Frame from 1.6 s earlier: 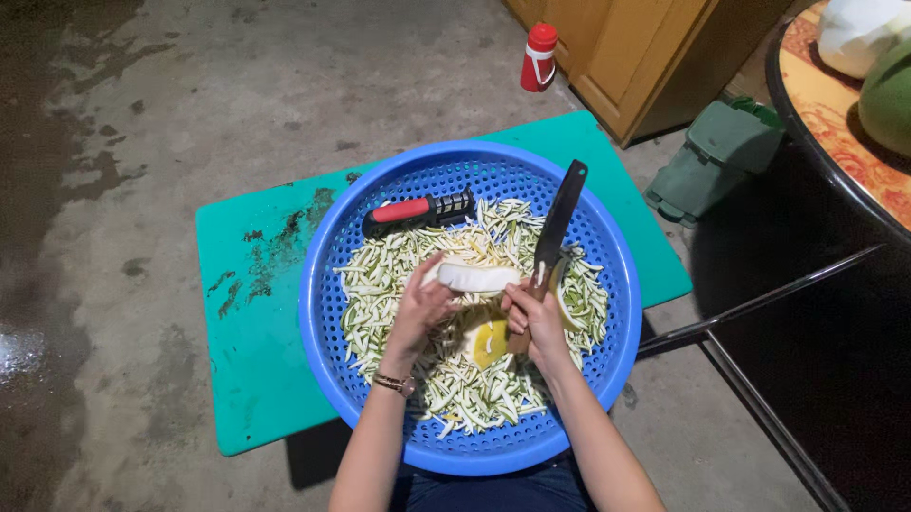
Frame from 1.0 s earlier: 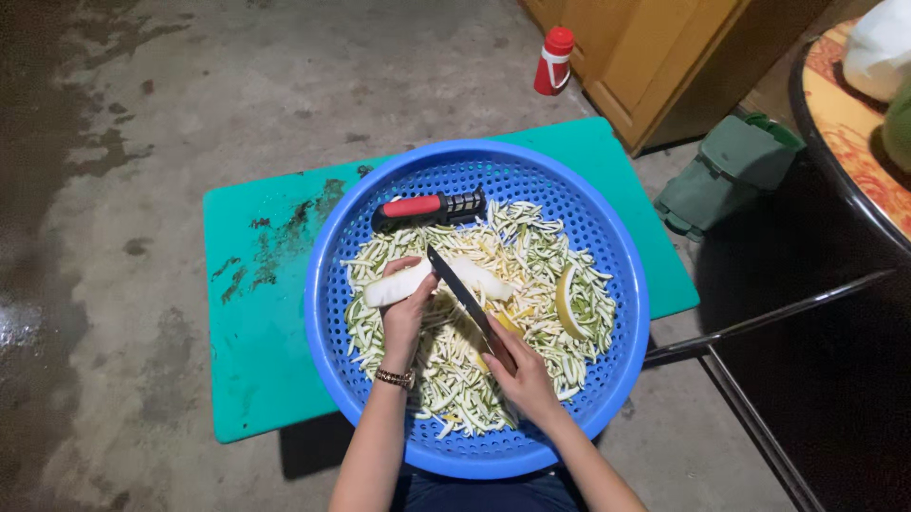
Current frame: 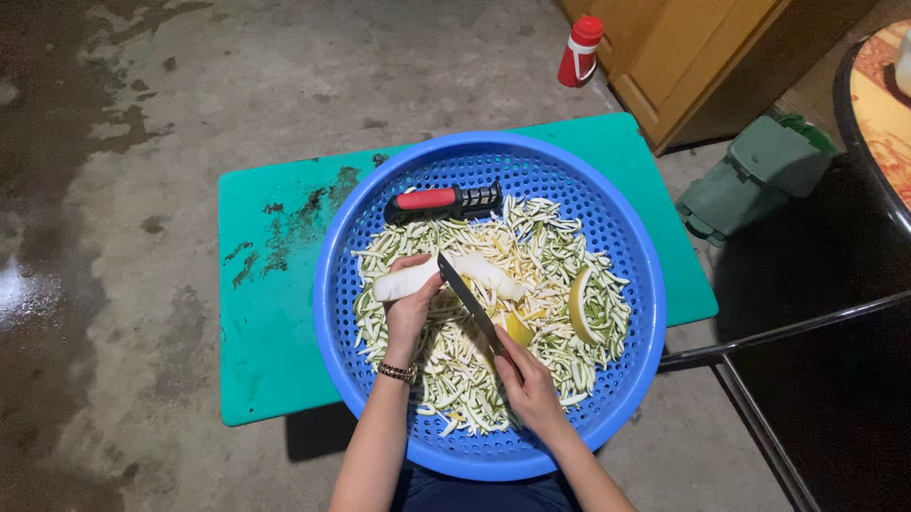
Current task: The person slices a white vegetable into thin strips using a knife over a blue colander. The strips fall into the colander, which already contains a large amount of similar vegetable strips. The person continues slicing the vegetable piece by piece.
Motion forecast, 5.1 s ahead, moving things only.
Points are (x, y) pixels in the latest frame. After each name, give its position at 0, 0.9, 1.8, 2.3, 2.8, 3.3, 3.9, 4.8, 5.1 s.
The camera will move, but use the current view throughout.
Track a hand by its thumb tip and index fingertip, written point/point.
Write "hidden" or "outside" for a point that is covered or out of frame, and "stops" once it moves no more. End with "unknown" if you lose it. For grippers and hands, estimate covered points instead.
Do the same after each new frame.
black-bladed knife with wooden handle: (478, 316) (492, 311) (495, 309) (484, 315) (487, 313) (498, 306) (492, 309) (486, 315) (496, 306)
white vegetable piece with yellow rind: (406, 282) (434, 289) (440, 292) (421, 285) (425, 284) (448, 291) (441, 291) (425, 284) (447, 288)
left hand: (442, 275)/(427, 261) (469, 293)/(461, 275) (473, 296)/(465, 281) (451, 281)/(440, 267) (456, 281)/(441, 262) (476, 295)/(466, 277) (472, 290)/(463, 275) (456, 281)/(444, 264) (474, 291)/(466, 276)

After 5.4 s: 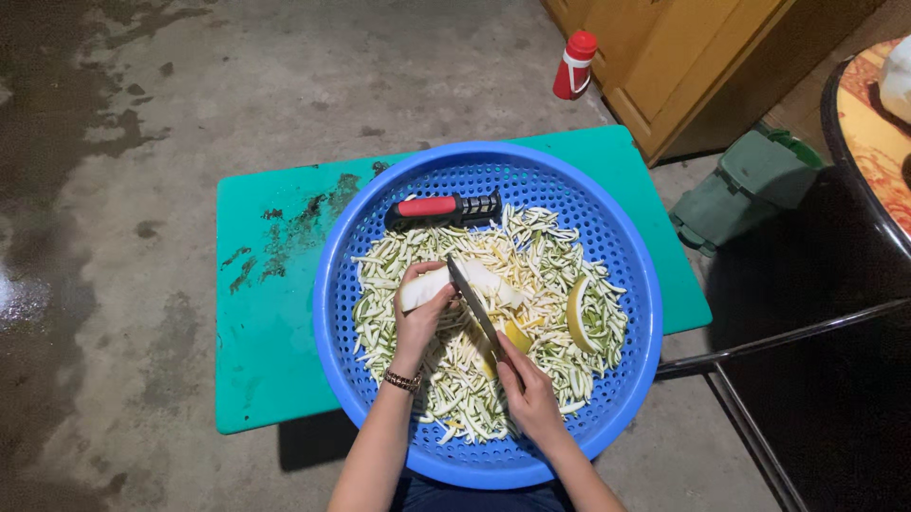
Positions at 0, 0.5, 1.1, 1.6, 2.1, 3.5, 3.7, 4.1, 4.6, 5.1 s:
black-bladed knife with wooden handle: (484, 320) (492, 315) (504, 310) (489, 318) (487, 320) (504, 311) (502, 313) (483, 321) (503, 310) (486, 319)
white vegetable piece with yellow rind: (426, 289) (444, 294) (457, 297) (438, 294) (434, 288) (462, 302) (458, 292) (427, 285) (462, 296) (432, 290)
left hand: (452, 286)/(441, 267) (473, 295)/(463, 278) (482, 302)/(476, 285) (465, 290)/(455, 277) (458, 288)/(450, 271) (487, 310)/(480, 292) (477, 298)/(468, 282) (449, 283)/(437, 268) (483, 299)/(475, 285) (455, 287)/(446, 274)

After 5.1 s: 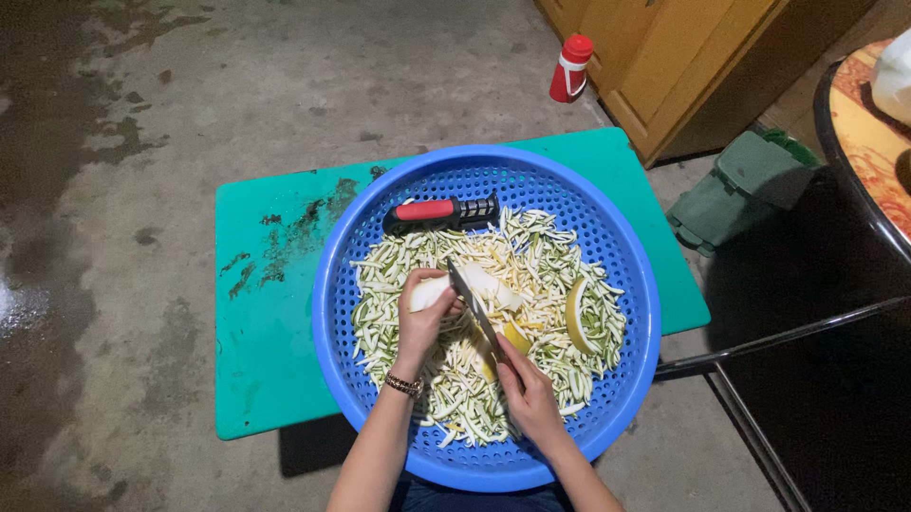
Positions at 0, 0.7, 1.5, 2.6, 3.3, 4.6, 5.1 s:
white vegetable piece with yellow rind: (430, 293) (428, 290) (431, 292) (433, 293) (432, 291) (458, 296) (435, 289)
left hand: (453, 290)/(444, 277) (449, 287)/(438, 275) (452, 290)/(444, 276) (454, 291)/(447, 279) (451, 289)/(440, 277) (473, 300)/(467, 283) (454, 289)/(445, 276)

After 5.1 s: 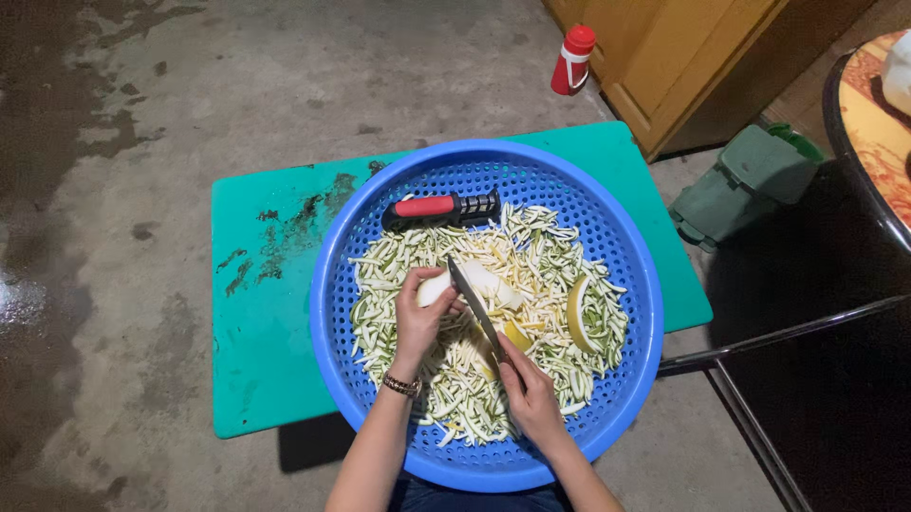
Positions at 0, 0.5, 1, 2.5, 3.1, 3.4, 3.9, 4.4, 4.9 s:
black-bladed knife with wooden handle: (484, 320) (501, 314) (479, 324) (491, 315) (482, 322) (497, 312) (481, 321) (503, 308) (477, 322)
white vegetable piece with yellow rind: (434, 287) (455, 294) (426, 284) (452, 291) (433, 287) (461, 294) (434, 287) (467, 301) (427, 280)
left hand: (453, 287)/(444, 274) (471, 297)/(462, 282) (444, 283)/(430, 268) (469, 296)/(462, 279) (450, 287)/(442, 272) (473, 299)/(468, 278) (450, 290)/(445, 268) (483, 307)/(480, 287) (443, 282)/(432, 268)
right hand: (503, 365)/(503, 336) (514, 357)/(511, 329) (498, 368)/(499, 339) (510, 361)/(509, 333) (501, 366)/(501, 337) (514, 357)/(513, 329) (500, 366)/(501, 337) (515, 351)/(514, 324) (497, 368)/(497, 338)

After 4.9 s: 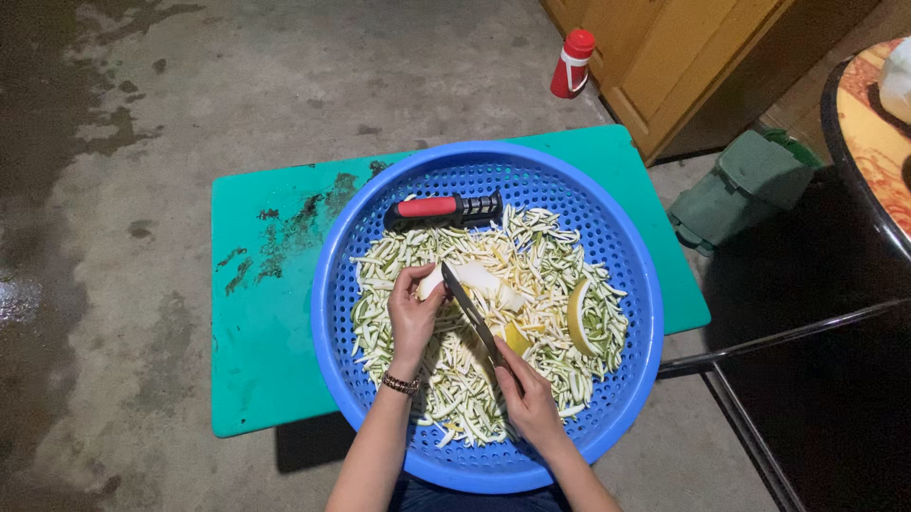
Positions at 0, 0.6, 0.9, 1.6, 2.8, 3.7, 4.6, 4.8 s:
black-bladed knife with wooden handle: (480, 324) (488, 319) (480, 325) (482, 322) (481, 324) (482, 324) (484, 322) (500, 316)
white vegetable piece with yellow rind: (430, 282) (448, 288) (433, 283) (439, 284) (436, 283) (439, 281) (445, 286) (480, 307)
left hand: (446, 284)/(435, 269) (462, 295)/(456, 274) (446, 287)/(438, 267) (453, 287)/(444, 269) (447, 289)/(441, 267) (448, 288)/(441, 272) (454, 292)/(449, 275) (485, 315)/(485, 301)
right hand: (499, 370)/(499, 341) (507, 364)/(507, 335) (499, 370)/(499, 341) (501, 369)/(501, 340) (500, 370)/(500, 341) (500, 369)/(500, 340) (503, 369)/(504, 340) (514, 356)/(515, 328)

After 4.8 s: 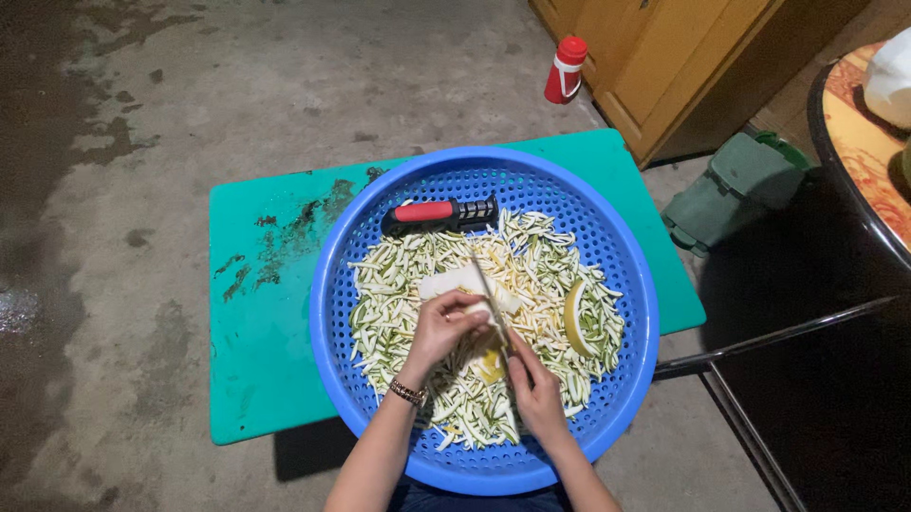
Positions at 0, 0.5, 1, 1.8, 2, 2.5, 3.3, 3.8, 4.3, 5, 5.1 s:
black-bladed knife with wooden handle: (497, 317) (480, 326) (497, 317) (492, 315) (480, 324) (500, 313) (500, 314) (481, 324) (500, 314) (484, 321) (483, 322)
white vegetable piece with yellow rind: (477, 309) (441, 285) (475, 300) (469, 297) (444, 286) (480, 303) (482, 307) (445, 283) (485, 317) (453, 284) (450, 286)
left hand: (482, 317)/(482, 303) (447, 296)/(441, 281) (473, 308)/(467, 297) (470, 303)/(466, 301) (447, 287)/(447, 289) (474, 308)/(471, 307) (477, 309)/(476, 308) (449, 291)/(450, 292) (479, 313)/(480, 313) (450, 292)/(447, 279) (450, 291)/(445, 277)
right hand: (511, 357)/(511, 329) (499, 370)/(499, 341) (513, 360)/(511, 332) (510, 364)/(509, 335) (499, 370)/(498, 342) (514, 359)/(512, 331) (514, 358)/(512, 330) (500, 369)/(498, 341) (511, 359)/(508, 330) (501, 366)/(501, 338) (500, 367)/(499, 339)

